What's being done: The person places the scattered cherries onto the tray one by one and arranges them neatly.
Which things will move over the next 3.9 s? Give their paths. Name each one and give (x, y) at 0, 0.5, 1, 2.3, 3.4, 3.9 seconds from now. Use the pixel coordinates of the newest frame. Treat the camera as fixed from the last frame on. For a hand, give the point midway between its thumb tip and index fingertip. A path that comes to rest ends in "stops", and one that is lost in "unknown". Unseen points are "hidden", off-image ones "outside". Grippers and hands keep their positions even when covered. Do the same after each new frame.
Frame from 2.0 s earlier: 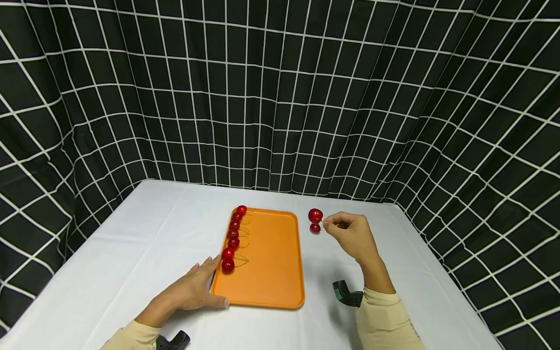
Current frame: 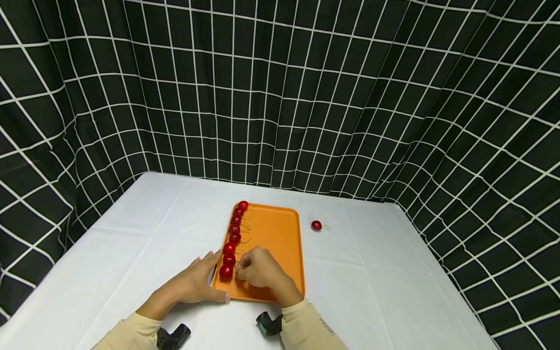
right hand: (244, 276) (241, 278) (248, 265) (337, 209) (332, 221) (329, 227)

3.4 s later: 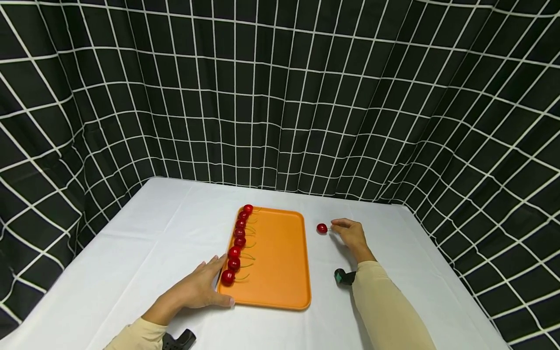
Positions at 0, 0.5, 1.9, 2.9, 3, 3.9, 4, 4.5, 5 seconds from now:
red cherry with stem: (322, 228) (321, 229) (344, 222) (329, 221) (324, 222) (242, 262) (235, 268) (223, 287) (222, 293)
right hand: (338, 224) (335, 230) (358, 224) (348, 224) (342, 226) (261, 260) (255, 267) (242, 287) (240, 294)

